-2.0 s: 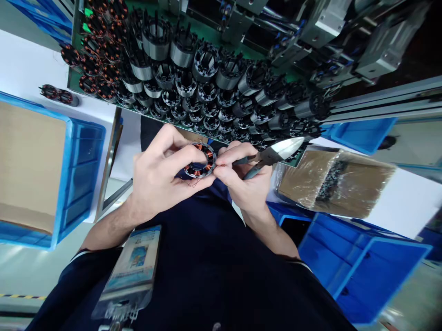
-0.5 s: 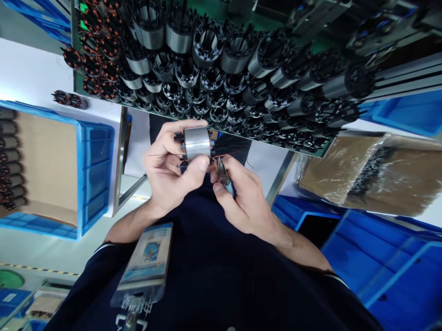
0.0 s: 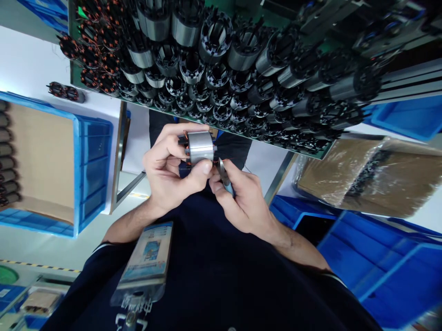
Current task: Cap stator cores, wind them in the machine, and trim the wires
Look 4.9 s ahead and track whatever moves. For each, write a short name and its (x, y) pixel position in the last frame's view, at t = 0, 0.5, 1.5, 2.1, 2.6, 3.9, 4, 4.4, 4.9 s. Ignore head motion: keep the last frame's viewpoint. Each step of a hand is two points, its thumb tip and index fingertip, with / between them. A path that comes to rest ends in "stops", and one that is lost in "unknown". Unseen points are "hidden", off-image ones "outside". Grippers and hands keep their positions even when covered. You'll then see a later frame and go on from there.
blue-handled wire cutters: (224, 175) (207, 161) (191, 160) (201, 155) (217, 152) (247, 119) (249, 118) (304, 147) hidden
copper-wound stator: (200, 148) (185, 142) (12, 223) (16, 209) stops
copper-wound stator: (69, 47) (69, 47) (69, 47) (20, 65) hidden (190, 136) (190, 135) (186, 141) (181, 130)
left hand: (215, 159)/(184, 169) (197, 146)/(178, 158) (12, 206)/(9, 218) (75, 74)/(77, 60) (37, 81)/(35, 70) (202, 156)/(196, 147) (202, 154)/(195, 145) (176, 175)/(190, 152) (185, 155)/(198, 122)
right hand: (213, 183)/(212, 188) (205, 173)/(198, 174) (187, 169)/(188, 166) (200, 165)/(191, 153) (210, 161)/(202, 154) (210, 151)/(208, 158) (211, 150)/(209, 157) (229, 181)/(233, 186) unknown

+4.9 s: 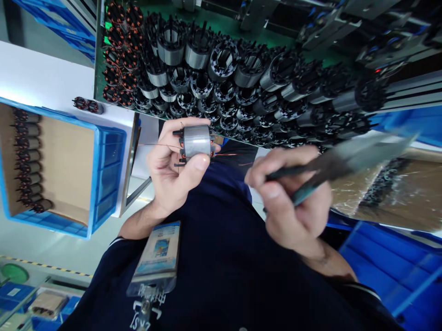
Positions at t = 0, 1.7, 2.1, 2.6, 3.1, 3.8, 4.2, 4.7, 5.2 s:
blue-handled wire cutters: hidden (204, 164) (197, 172) (191, 176) (203, 168) (292, 150) (275, 139) (296, 131) (232, 171)
copper-wound stator: (197, 143) (49, 204) (34, 210) (41, 198) stops
copper-wound stator: (110, 95) (110, 95) (110, 95) (110, 95) (92, 93) (192, 155) (198, 147) (191, 145) (199, 138)
left hand: (201, 165)/(210, 135) (63, 197)/(58, 200) (51, 203)/(41, 206) (103, 133)/(89, 121) (105, 95)/(101, 101) (215, 174)/(199, 164) (210, 171)/(181, 157) (177, 158)/(204, 157) (208, 158)/(210, 146)

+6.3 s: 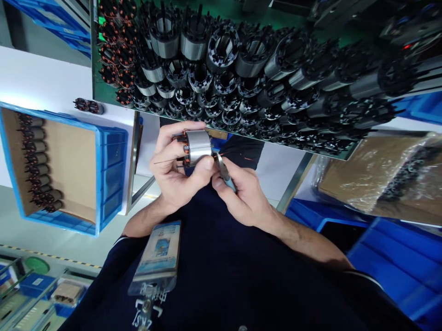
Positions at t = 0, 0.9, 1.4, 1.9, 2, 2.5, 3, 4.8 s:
blue-handled wire cutters: (224, 171) (204, 170) (199, 175) (212, 171) (223, 162) (279, 165) (276, 137) (219, 171)
copper-wound stator: (198, 147) (46, 198) hidden hidden hidden hidden hidden hidden
copper-wound stator: (124, 96) (124, 96) (124, 96) (95, 98) (104, 111) (190, 146) (171, 123) (182, 141)
left hand: (212, 155)/(206, 154) (59, 193)/(49, 195) (111, 121)/(98, 107) (110, 104)/(104, 112) (125, 123)/(111, 128) (215, 168)/(189, 157) (200, 145)/(183, 138) (193, 165)/(201, 151)
right hand: (216, 180)/(210, 184) (198, 178)/(195, 176) (195, 180)/(194, 181) (204, 173)/(197, 173) (204, 165)/(195, 164) (201, 172)/(201, 166) (228, 172)/(237, 173) (208, 180)/(204, 178)

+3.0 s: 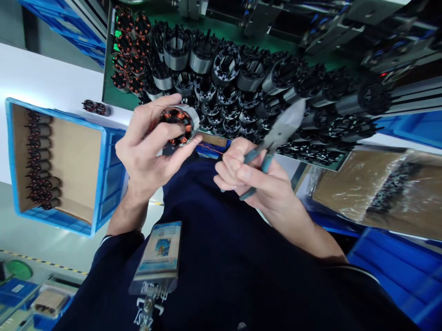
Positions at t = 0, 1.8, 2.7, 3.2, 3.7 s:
blue-handled wire cutters: (272, 141) (220, 171) (203, 152) (221, 153) hidden
copper-wound stator: (179, 126) (189, 142) (182, 148) (67, 167) (36, 174)
left hand: (204, 147)/(190, 140) (199, 163)/(205, 153) (191, 144)/(184, 153) (81, 168)/(75, 172) (55, 168)/(30, 166)
right hand: (230, 169)/(238, 172) (210, 180)/(206, 177) (204, 158)/(202, 163) (219, 161)/(217, 163) unknown

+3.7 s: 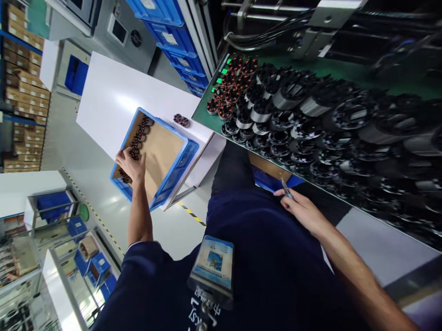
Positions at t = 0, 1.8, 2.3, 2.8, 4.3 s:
blue-handled wire cutters: hidden outside outside outside (331, 229)
copper-wound stator: (212, 107) hidden (339, 205) (324, 199) (306, 181)

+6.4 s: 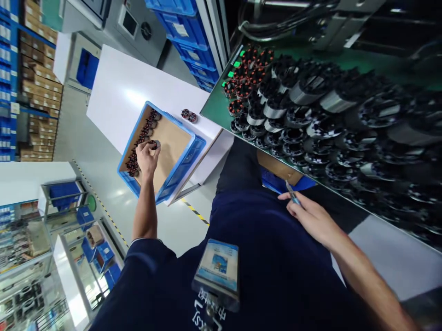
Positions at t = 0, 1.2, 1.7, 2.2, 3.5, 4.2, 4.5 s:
blue-handled wire cutters: (293, 195) (288, 202) hidden outside (359, 226) (299, 185) (310, 196)
copper-wound stator: (235, 109) (212, 101) (350, 195) (335, 183) (351, 183) (260, 166) (168, 137)
left hand: (160, 149)/(156, 149) (235, 104)/(216, 106) (360, 236)/(353, 206) (343, 204)/(310, 184) (368, 209)/(327, 182) (270, 167)/(252, 171) (178, 143)/(171, 144)
right hand: (289, 205)/(280, 201) (284, 208)/(272, 199) (387, 235)/(388, 212) (378, 219)/(377, 225) (331, 228)/(323, 217) (289, 190)/(287, 192) (296, 196)/(296, 195)

